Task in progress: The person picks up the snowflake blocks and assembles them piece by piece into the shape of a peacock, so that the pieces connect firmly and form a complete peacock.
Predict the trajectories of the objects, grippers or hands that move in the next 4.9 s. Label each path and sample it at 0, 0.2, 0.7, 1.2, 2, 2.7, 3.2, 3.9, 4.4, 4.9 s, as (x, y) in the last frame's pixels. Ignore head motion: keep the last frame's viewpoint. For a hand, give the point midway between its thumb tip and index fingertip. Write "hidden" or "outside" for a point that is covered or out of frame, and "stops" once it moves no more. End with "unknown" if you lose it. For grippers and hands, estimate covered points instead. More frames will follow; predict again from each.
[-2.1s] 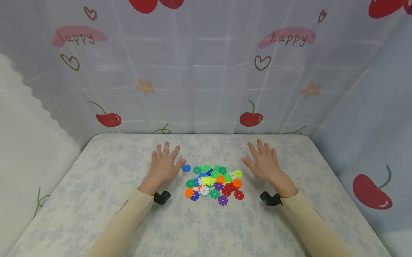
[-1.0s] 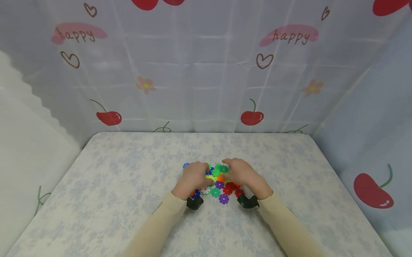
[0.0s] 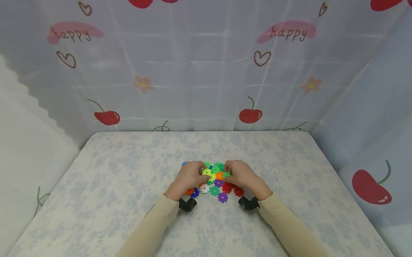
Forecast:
yellow snowflake block: (207, 172) (207, 170) (209, 167) (211, 163) (211, 162) (212, 164) (210, 162) (207, 156) stops
light green snowflake block: (227, 174) (226, 174) (224, 170) (222, 162) (219, 160) (218, 163) (216, 159) (208, 151) stops
left hand: (210, 173) (210, 172) (209, 167) (211, 163) (211, 162) (211, 164) (212, 162) (209, 157) stops
right hand: (226, 177) (226, 177) (223, 172) (222, 163) (221, 163) (220, 165) (222, 161) (217, 169) (218, 178) (217, 179)

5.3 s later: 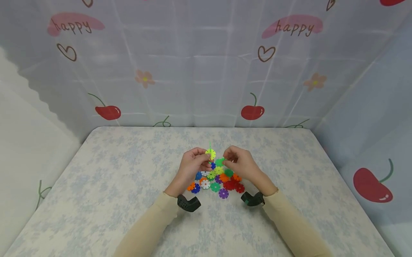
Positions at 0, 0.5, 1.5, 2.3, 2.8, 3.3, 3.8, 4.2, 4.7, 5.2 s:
yellow snowflake block: (210, 154) (213, 156) (216, 161) (214, 162) (212, 158) (209, 154) (208, 154) (208, 153) (210, 154) (213, 156)
light green snowflake block: (211, 146) hidden hidden (217, 156) (213, 151) (210, 147) (209, 148) (207, 148) (208, 147) (211, 149)
light green snowflake block: (223, 160) (224, 156) (221, 158) (221, 162) (222, 154) (215, 150) (214, 149) (214, 147) (215, 146) (218, 148)
dark green snowflake block: (229, 173) (229, 173) (229, 173) (229, 173) (229, 173) (229, 173) (229, 173) (231, 165) (227, 155) (223, 154)
left hand: (212, 155) (214, 157) (216, 161) (215, 164) (213, 159) (209, 154) (209, 154) (209, 154) (211, 155) (214, 157)
right hand: (225, 162) (228, 156) (226, 158) (222, 162) (224, 155) (229, 171) (231, 175) (233, 167) (229, 157) (225, 157)

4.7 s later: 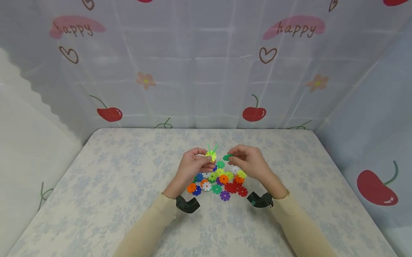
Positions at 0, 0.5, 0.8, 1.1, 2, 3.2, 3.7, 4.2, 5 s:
yellow snowflake block: (211, 156) (214, 158) (215, 160) (215, 160) (218, 161) (224, 153) (224, 152) (222, 155) (221, 159)
light green snowflake block: (209, 148) (212, 151) (212, 151) (213, 152) (215, 154) hidden hidden (219, 147) (217, 151)
light green snowflake block: (216, 148) (219, 150) (219, 152) (219, 152) (222, 153) (228, 145) (228, 145) (226, 147) (224, 150)
dark green snowflake block: (228, 157) (224, 157) (224, 158) (223, 158) (224, 158) (232, 150) (232, 150) (231, 152) (230, 154)
dark green snowflake block: hidden hidden hidden hidden hidden hidden (199, 166) (208, 152) (214, 156)
left hand: (212, 157) (214, 159) (216, 162) (215, 163) (217, 164) (208, 159) (201, 166) (209, 152) (215, 158)
right hand: (230, 159) (226, 159) (227, 159) (227, 160) (226, 160) (230, 150) (231, 149) (229, 151) (227, 154)

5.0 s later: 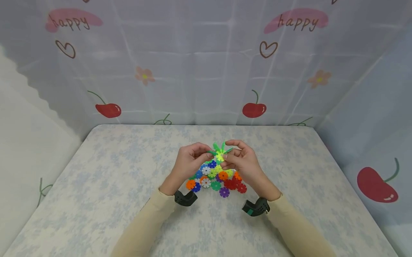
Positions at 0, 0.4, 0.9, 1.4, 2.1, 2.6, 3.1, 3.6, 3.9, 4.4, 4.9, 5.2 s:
yellow snowflake block: (220, 156) (220, 159) (218, 150) (219, 149) (217, 153) (218, 151) (218, 152) (227, 146) (226, 146) (227, 145) (224, 148) (223, 150)
light green snowflake block: (216, 148) (216, 150) (214, 143) (215, 144) (216, 145) (218, 143) (222, 141) (226, 139) (225, 140) (225, 137) (223, 138) (221, 142)
light green snowflake block: (223, 147) (224, 149) (222, 142) (220, 141) (223, 145) (225, 144) (224, 147) (233, 139) (232, 139) (233, 138) (231, 140) (229, 142)
dark green snowflake block: (229, 151) (229, 153) (227, 145) (226, 144) (227, 151) (228, 150) (228, 151) (236, 145) (235, 146) (236, 145) (234, 147) (232, 148)
dark green snowflake block: (212, 153) (213, 156) (211, 148) (212, 148) (211, 148) (211, 147) (211, 149) (219, 142) (218, 142) (219, 141) (216, 142) (215, 145)
dark green snowflake block: (192, 176) (192, 176) (192, 176) (192, 176) (192, 176) (192, 176) (192, 176) (192, 176) (194, 174) (200, 156) (214, 150) (216, 152)
left hand: (214, 155) (216, 157) (212, 149) (211, 150) (211, 146) (210, 144) (214, 146) (204, 153) (194, 175) (200, 157) (213, 153) (214, 155)
right hand: (226, 150) (226, 152) (227, 147) (223, 154) (219, 158) (220, 156) (220, 155) (227, 151) (227, 151) (229, 151) (227, 153) (224, 155)

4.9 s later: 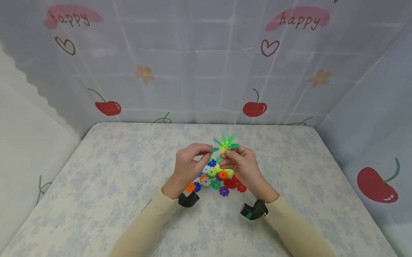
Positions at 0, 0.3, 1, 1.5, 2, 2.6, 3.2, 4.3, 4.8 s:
yellow snowflake block: (225, 147) (223, 148) (222, 150) (219, 150) (210, 145) (203, 141) (197, 139) (196, 137) (207, 144)
light green snowflake block: (223, 137) (222, 141) (221, 142) (219, 142) (210, 138) (203, 136) (197, 132) (196, 130) (207, 139)
light green snowflake block: (232, 138) (230, 141) (229, 143) (227, 145) (217, 141) (209, 138) (202, 138) (202, 134) (214, 141)
dark green snowflake block: (234, 146) (233, 147) (231, 150) (229, 151) (219, 147) (211, 144) (204, 143) (202, 142) (216, 148)
dark green snowflake block: (217, 141) (216, 144) (215, 145) (213, 146) (203, 140) (196, 137) (191, 134) (189, 132) (200, 140)
dark green snowflake block: (215, 149) (216, 151) (216, 151) (210, 152) (201, 147) (192, 144) (188, 140) (187, 138) (196, 145)
yellow snowflake block: hidden hidden hidden hidden hidden (229, 171) (228, 173) (228, 167) (229, 148)
left hand: (213, 152) (215, 154) (215, 154) (216, 152) (209, 148) (202, 141) (196, 138) (194, 137) (204, 141)
right hand: (227, 152) (225, 154) (223, 156) (220, 156) (222, 156) (228, 173) (230, 175) (232, 170) (233, 148)

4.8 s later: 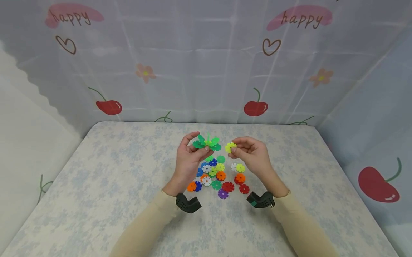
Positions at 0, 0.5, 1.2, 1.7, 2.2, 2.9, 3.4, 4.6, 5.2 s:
light green snowflake block: (208, 138) (212, 138) (211, 138) (211, 138) (212, 139) (211, 138) (214, 142) (207, 135) (216, 140)
yellow snowflake block: (230, 148) (230, 149) (230, 148) (230, 148) (230, 150) (229, 149) (228, 150) (221, 147) (223, 153)
yellow snowflake block: (240, 168) (240, 168) (240, 168) (240, 168) (240, 168) (240, 168) (240, 168) (240, 168) (240, 156)
left hand: (206, 140) (209, 143) (209, 145) (209, 145) (209, 146) (209, 146) (211, 148) (204, 138) (207, 144)
right hand: (234, 147) (234, 149) (233, 149) (234, 149) (234, 150) (233, 150) (231, 152) (240, 166) (240, 158)

